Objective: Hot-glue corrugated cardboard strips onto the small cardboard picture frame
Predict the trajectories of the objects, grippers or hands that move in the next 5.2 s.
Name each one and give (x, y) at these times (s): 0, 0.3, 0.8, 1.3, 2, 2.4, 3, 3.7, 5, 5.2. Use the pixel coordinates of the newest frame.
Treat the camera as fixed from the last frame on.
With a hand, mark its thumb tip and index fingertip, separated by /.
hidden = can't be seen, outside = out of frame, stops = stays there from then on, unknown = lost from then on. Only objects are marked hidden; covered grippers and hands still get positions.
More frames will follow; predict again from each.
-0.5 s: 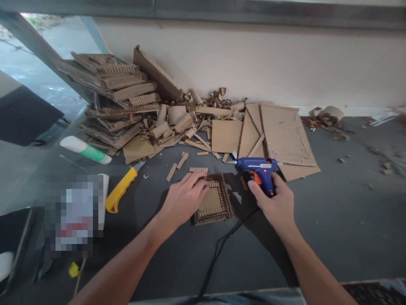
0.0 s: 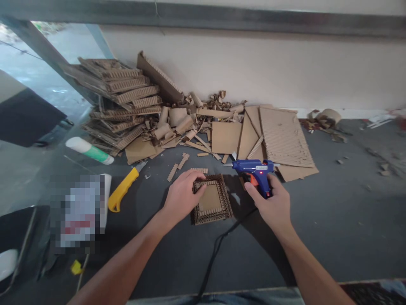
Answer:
blue hot glue gun: (256, 171) (255, 171) (255, 171) (255, 171) (245, 184) (238, 185) (235, 185) (254, 177) (254, 174) (258, 172)
left hand: (203, 185)/(204, 181) (203, 184)/(206, 184) (203, 187)/(215, 185) (206, 189)/(216, 185) (205, 183)/(207, 181) (205, 183)/(206, 182) (204, 183)/(207, 180) (205, 183)/(208, 182) (200, 181)/(203, 176) (196, 184)/(199, 170)
right hand: (246, 183)/(254, 179) (246, 183)/(255, 179) (247, 184)/(254, 179) (246, 184)/(254, 179) (243, 191)/(251, 185) (240, 193)/(241, 185) (244, 195)/(242, 185) (246, 188)/(257, 187) (249, 185)/(252, 185) (254, 183)/(255, 185)

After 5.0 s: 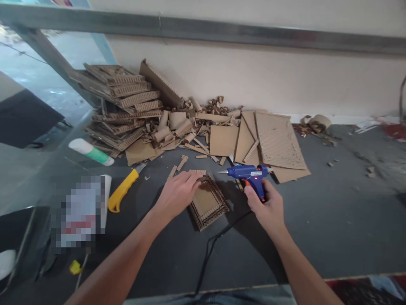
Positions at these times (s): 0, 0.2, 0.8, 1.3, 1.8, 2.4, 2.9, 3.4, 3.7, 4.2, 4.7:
blue hot glue gun: (251, 175) (254, 173) (255, 173) (254, 174) (252, 173) (253, 174) (253, 175) (249, 178) (238, 183) (218, 179) (219, 182)
small cardboard picture frame: (207, 202) (209, 203) (202, 206) (204, 193) stops
short corrugated cardboard strip: (172, 172) (172, 172) (172, 172) (172, 169) (180, 183) hidden hidden hidden (185, 175) (183, 169) (187, 169)
short corrugated cardboard strip: (199, 172) (195, 172) (184, 171) stops
left hand: (199, 182)/(202, 177) (195, 185)/(198, 172) (185, 201)/(185, 190) (172, 171)/(169, 169) (186, 185)/(182, 179) (199, 188)/(193, 203) (195, 192)/(193, 201) (197, 188)/(192, 199) (187, 179)/(181, 185) (187, 173)/(182, 173) (188, 174)/(186, 171)
right hand: (246, 186)/(249, 186) (250, 184)/(251, 185) (251, 184)/(253, 186) (250, 184)/(252, 186) (249, 185)/(251, 186) (249, 184)/(251, 185) (250, 186)/(251, 185) (241, 190)/(249, 189) (233, 195)/(243, 195) (224, 188)/(225, 179) (226, 188)/(224, 180)

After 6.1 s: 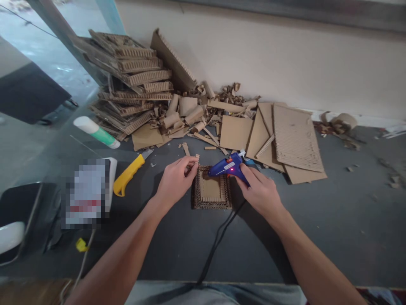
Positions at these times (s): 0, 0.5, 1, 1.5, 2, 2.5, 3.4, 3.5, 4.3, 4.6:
blue hot glue gun: (230, 168) (230, 168) (230, 168) (244, 167) (252, 162) (232, 169) (234, 169) (237, 169) (244, 164) (246, 163)
short corrugated cardboard strip: (196, 160) (196, 160) (196, 160) (197, 162) (201, 171) (194, 164) (198, 169) (200, 170) hidden hidden
left hand: (196, 166)/(198, 163) (196, 166)/(198, 163) (196, 166)/(198, 162) (196, 166)/(194, 157) (201, 176)/(198, 176) (196, 169)/(192, 167) (200, 174)/(198, 172) (202, 177)/(200, 174) (205, 189)/(204, 193) (206, 188)/(204, 186)
right hand: (238, 175)/(237, 166) (239, 175)/(237, 166) (239, 177)/(237, 166) (241, 176)/(251, 167) (244, 173)/(256, 167) (234, 177)/(239, 168) (234, 178)/(240, 170) (235, 177)/(244, 168) (239, 174)/(250, 167) (239, 173)/(252, 166)

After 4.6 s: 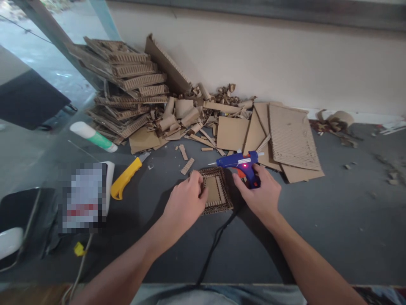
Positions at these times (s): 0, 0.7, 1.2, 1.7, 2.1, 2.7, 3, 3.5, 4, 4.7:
blue hot glue gun: (242, 164) (237, 166) stops
left hand: (203, 190)/(201, 188) (204, 188)/(199, 184) (200, 192)/(199, 185) (193, 177)/(185, 177) (194, 177)/(188, 177) stops
right hand: (236, 173)/(248, 166) (233, 180)/(240, 166) (206, 181)/(207, 187) (203, 183)/(206, 188) (204, 183)/(206, 190) (203, 182)/(207, 190) (202, 182)/(205, 189) (202, 181)/(205, 191) (199, 180)/(206, 189) (205, 198)/(203, 188)

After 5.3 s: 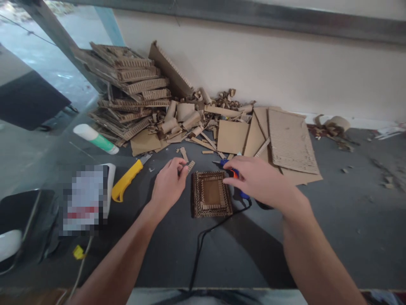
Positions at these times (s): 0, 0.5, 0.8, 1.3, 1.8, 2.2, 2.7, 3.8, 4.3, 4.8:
short corrugated cardboard strip: (184, 154) (191, 162) (194, 165) (208, 176) (208, 173) (208, 174) (208, 174) (215, 176) stops
left hand: (186, 167)/(186, 165) (184, 167)/(185, 169) (195, 167)/(189, 161) (202, 178)/(201, 177) (199, 174)/(201, 174) (199, 175)/(202, 174) (199, 175)/(202, 174) (205, 179)/(205, 181) stops
right hand: (225, 178)/(224, 170) (241, 186)/(239, 178) (222, 168)/(217, 159) (217, 174)/(217, 178) (219, 177)/(219, 181) (218, 177)/(218, 180) (219, 178)/(218, 181) (226, 174)/(226, 177) (220, 177)/(221, 181) (224, 179)/(224, 183)

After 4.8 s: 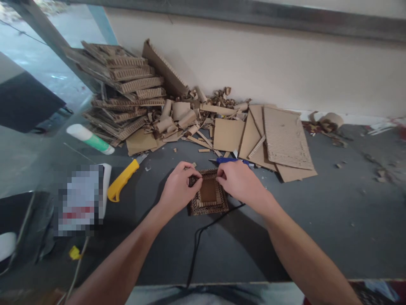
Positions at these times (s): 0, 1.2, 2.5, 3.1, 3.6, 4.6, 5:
blue hot glue gun: (230, 160) (240, 163) (226, 173) (234, 172) (232, 171) (250, 171) (262, 184)
short corrugated cardboard strip: (209, 175) (198, 171) (199, 170) (199, 170) (200, 170) (200, 173) (204, 176)
right hand: (221, 177)/(220, 181) (236, 176)/(245, 171) (232, 183)/(235, 174) (240, 184)/(244, 174) (244, 184)/(243, 171) (247, 185)/(259, 175) (259, 194)/(262, 190)

